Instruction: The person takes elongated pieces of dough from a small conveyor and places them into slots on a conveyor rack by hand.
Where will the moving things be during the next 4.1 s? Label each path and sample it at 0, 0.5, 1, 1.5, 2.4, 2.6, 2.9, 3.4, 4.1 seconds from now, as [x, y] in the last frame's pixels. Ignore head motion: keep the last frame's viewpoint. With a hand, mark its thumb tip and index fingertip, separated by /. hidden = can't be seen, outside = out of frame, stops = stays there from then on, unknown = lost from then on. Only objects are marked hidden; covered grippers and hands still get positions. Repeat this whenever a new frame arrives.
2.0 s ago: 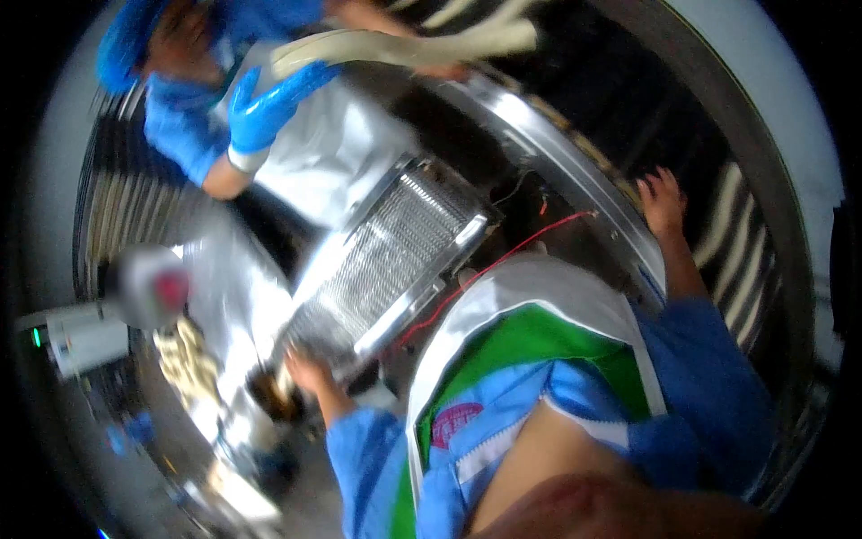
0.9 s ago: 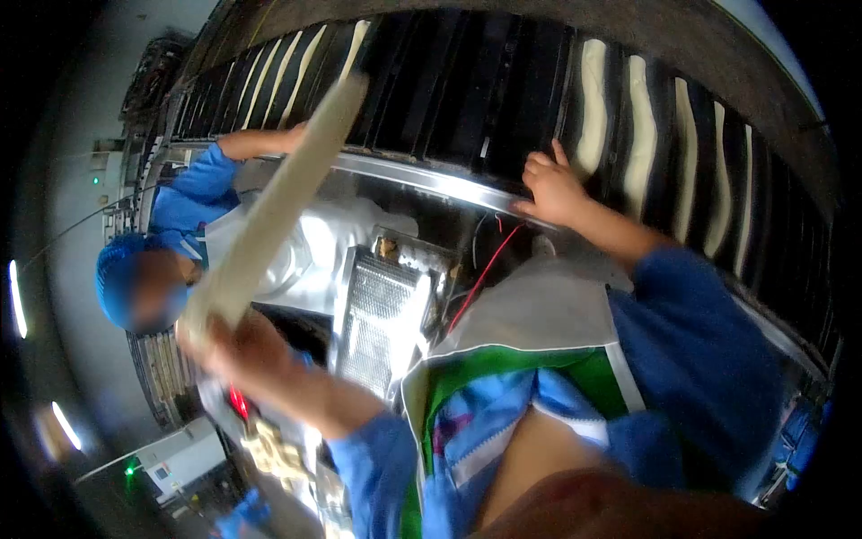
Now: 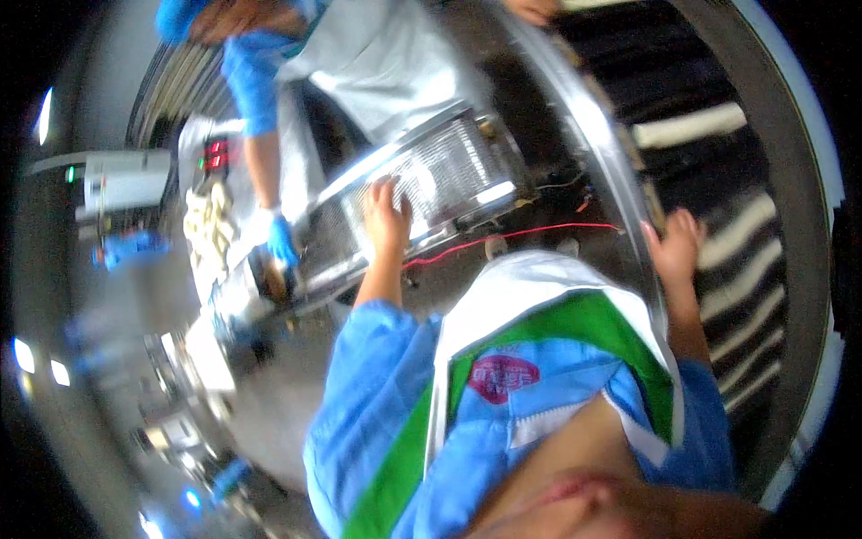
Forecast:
long pale dough roll: hidden hidden hidden hidden [279, 261] [282, 259] [289, 265] [284, 253] [648, 59]
left hand: [402, 201]/[396, 183] [345, 283]/[329, 280] [327, 280]/[313, 279] [317, 281]/[305, 278] [306, 273]/[291, 271] [300, 266]/[287, 258] [309, 253]/[299, 238] [291, 240]/[277, 231] [616, 74]/[609, 55]
right hand: [646, 228]/[671, 223] [642, 224]/[673, 227] [647, 234]/[676, 232] [650, 240]/[677, 241] [652, 241]/[681, 245] [649, 240]/[679, 241] [646, 238]/[676, 234] [644, 241]/[671, 239] [662, 254]/[682, 243]

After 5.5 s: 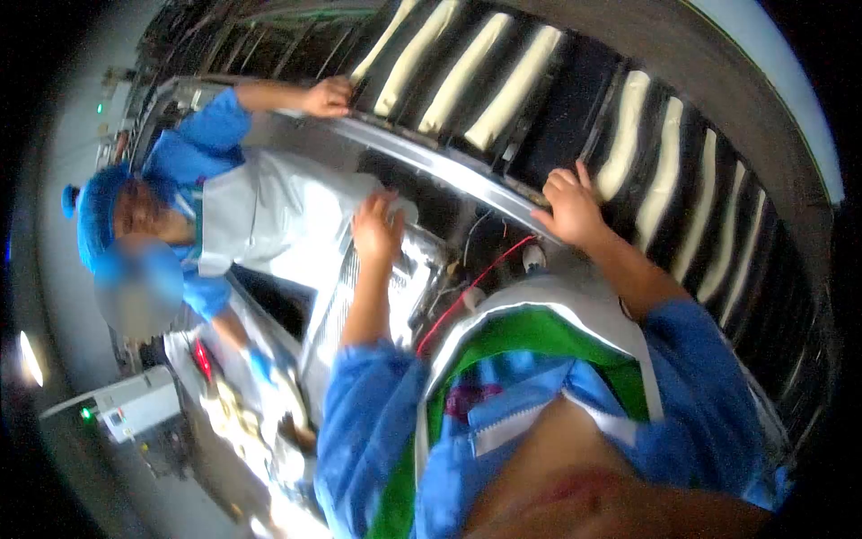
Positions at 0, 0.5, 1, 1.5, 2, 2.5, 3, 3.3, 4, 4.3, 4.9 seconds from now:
long pale dough roll: hidden hidden hidden hidden hidden [307, 418] [299, 406] [288, 390] [278, 108] [496, 91] [454, 70]
left hand: [395, 212]/[389, 198] [371, 396]/[359, 396] [346, 409]/[332, 412] [329, 405]/[316, 406] [313, 404]/[314, 407] [323, 398]/[310, 393] [317, 374]/[304, 365] [297, 368]/[288, 363] [169, 199]/[172, 161] [451, 140]/[444, 129] [440, 188]/[438, 177]
right hand: [537, 215]/[548, 192] [485, 189]/[496, 170] [460, 162]/[461, 138] [495, 189]/[495, 160] [631, 210]/[652, 195] [677, 227]/[688, 218] [611, 203]/[631, 192] [644, 226]/[660, 216] [614, 225]/[628, 214] [579, 225]/[588, 211] [543, 231]/[559, 221]

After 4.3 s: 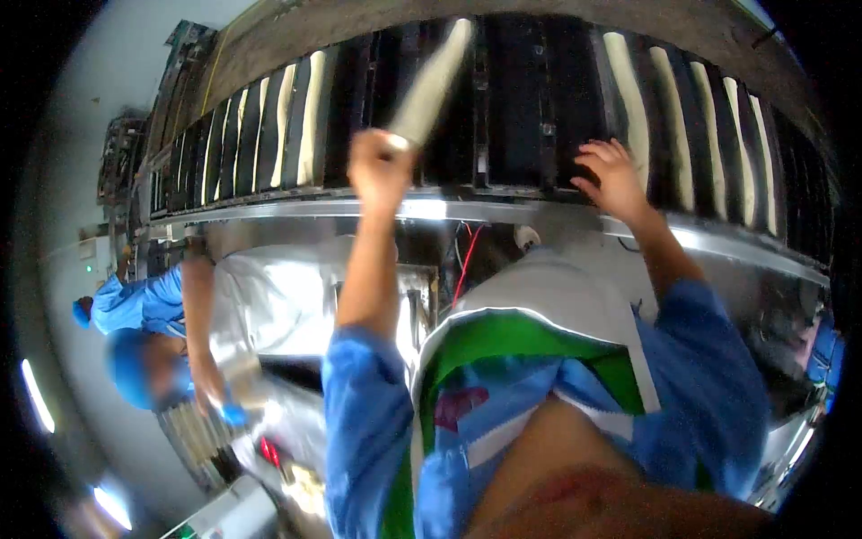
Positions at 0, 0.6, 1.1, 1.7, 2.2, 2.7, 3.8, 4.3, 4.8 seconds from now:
long pale dough roll: [431, 84] [378, 99] stops
long pale dough roll: hidden [382, 474] [382, 474] [386, 470] [383, 428] [250, 295] [423, 99] stops
long pale dough roll: hidden hidden hidden hidden hidden hidden [369, 482] [373, 477] [373, 461]
left hand: [401, 151]/[388, 143] [418, 207]/[411, 196] [422, 410]/[409, 410] [401, 440]/[383, 437] [398, 425]/[383, 423] [224, 358]/[197, 346] [402, 332]/[380, 318] [397, 424]/[375, 422] [388, 416]/[373, 411]
right hand: [580, 180]/[583, 160] [545, 204]/[558, 185] [541, 188]/[549, 164] [489, 188]/[489, 154] [498, 195]/[502, 162] [537, 201]/[541, 167] [513, 191]/[517, 163] [468, 187]/[467, 150] [485, 197]/[489, 167]

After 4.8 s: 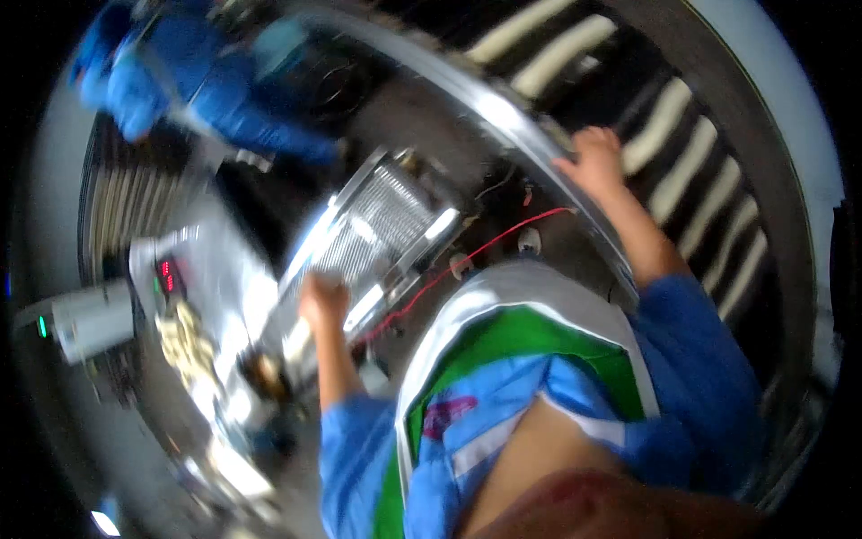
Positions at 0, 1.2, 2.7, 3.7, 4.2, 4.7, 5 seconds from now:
long pale dough roll: [307, 323] [644, 113] stops
long pale dough roll: hidden hidden [330, 291] outside outside outside outside
left hand: [333, 286]/[322, 274] [531, 129]/[540, 107] [369, 249]/[352, 229] outside outside unknown
right hand: [562, 161]/[580, 145] [586, 172]/[599, 161] [591, 190]/[613, 174] [604, 201]/[622, 181] [605, 197]/[619, 177] unknown

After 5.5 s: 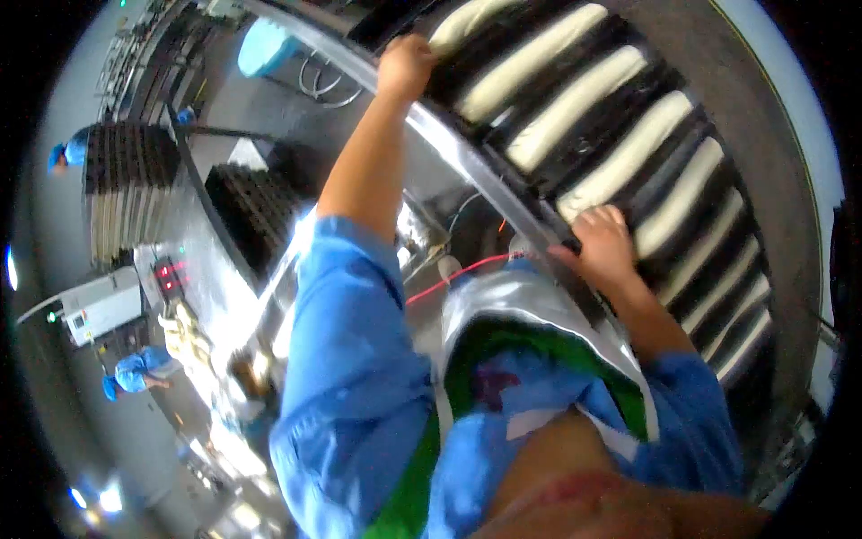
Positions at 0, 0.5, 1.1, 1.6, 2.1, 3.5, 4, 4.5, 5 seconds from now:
long pale dough roll: [471, 19] [466, 38] [466, 38] [466, 38] [466, 38] [466, 38] [466, 38] hidden hidden
long pale dough roll: [284, 334] [296, 286] [345, 246] [274, 50] outside [304, 28] [304, 28] hidden hidden
long pale dough roll: hidden [258, 355] [258, 355] [258, 355] hidden [365, 225] [360, 275] [296, 326] [295, 332]
long pale dough roll: hidden hidden hidden hidden hidden [256, 353] [256, 353] [256, 353] [278, 321]
left hand: [430, 59]/[427, 48] [328, 272]/[305, 248] [322, 306]/[307, 289] [167, 56]/[191, 48] [377, 3]/outside [341, 272]/[329, 256] [330, 286]/[331, 248] [295, 346]/[285, 325] [296, 358]/[281, 347]
right hand: [551, 252]/[577, 226] [561, 265]/[590, 261] [543, 245]/[571, 230] [547, 250]/[571, 223] [557, 251]/[582, 238] [583, 244]/[595, 229] [439, 265]/[430, 218] [363, 291]/[344, 274] [339, 291]/[326, 285]

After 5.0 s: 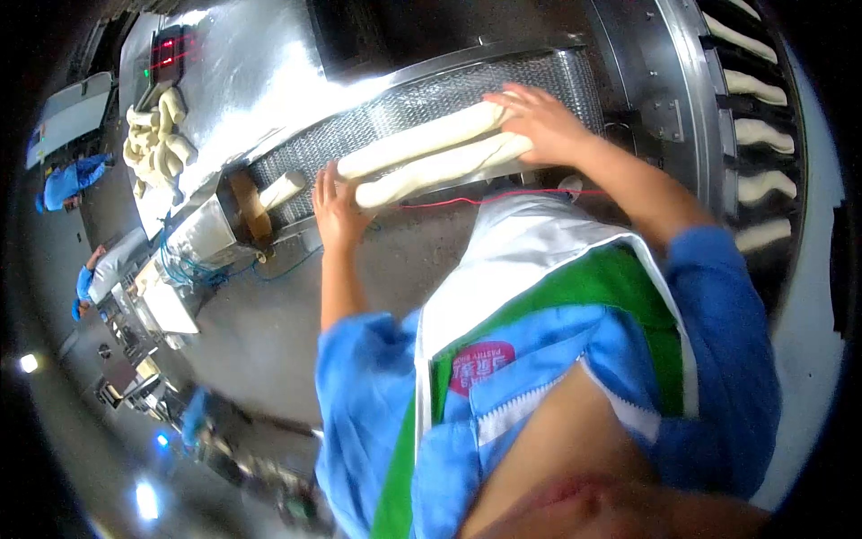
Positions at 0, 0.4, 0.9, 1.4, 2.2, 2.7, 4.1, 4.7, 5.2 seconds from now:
long pale dough roll: [444, 168] [474, 150] [645, 178] [805, 303] [770, 230] [754, 45] stops
long pale dough roll: [420, 140] [463, 121] [620, 135] [811, 280] [757, 184] [747, 126] hidden hidden hidden
long pale dough roll: [280, 190] [280, 190] [280, 190] [280, 190] [280, 190] [280, 190] [359, 179] [503, 137] [790, 113]
long pale dough roll: hidden hidden hidden hidden hidden [452, 169] [324, 153] [584, 94] hidden
left hand: [373, 202]/[359, 178] [408, 190]/[396, 164] [487, 155]/[484, 120] [767, 298]/[784, 270] [729, 235]/[738, 224] [584, 137]/[596, 112] [285, 215]/[279, 195] [378, 178]/[382, 149] [735, 88]/[741, 71]
right hand: [529, 148]/[511, 131] [559, 134]/[542, 112] [684, 207]/[687, 182] [808, 295]/[813, 285] [792, 225]/[794, 217] [755, 137]/[754, 124] [421, 158]/[393, 123] [605, 140]/[598, 115] unknown

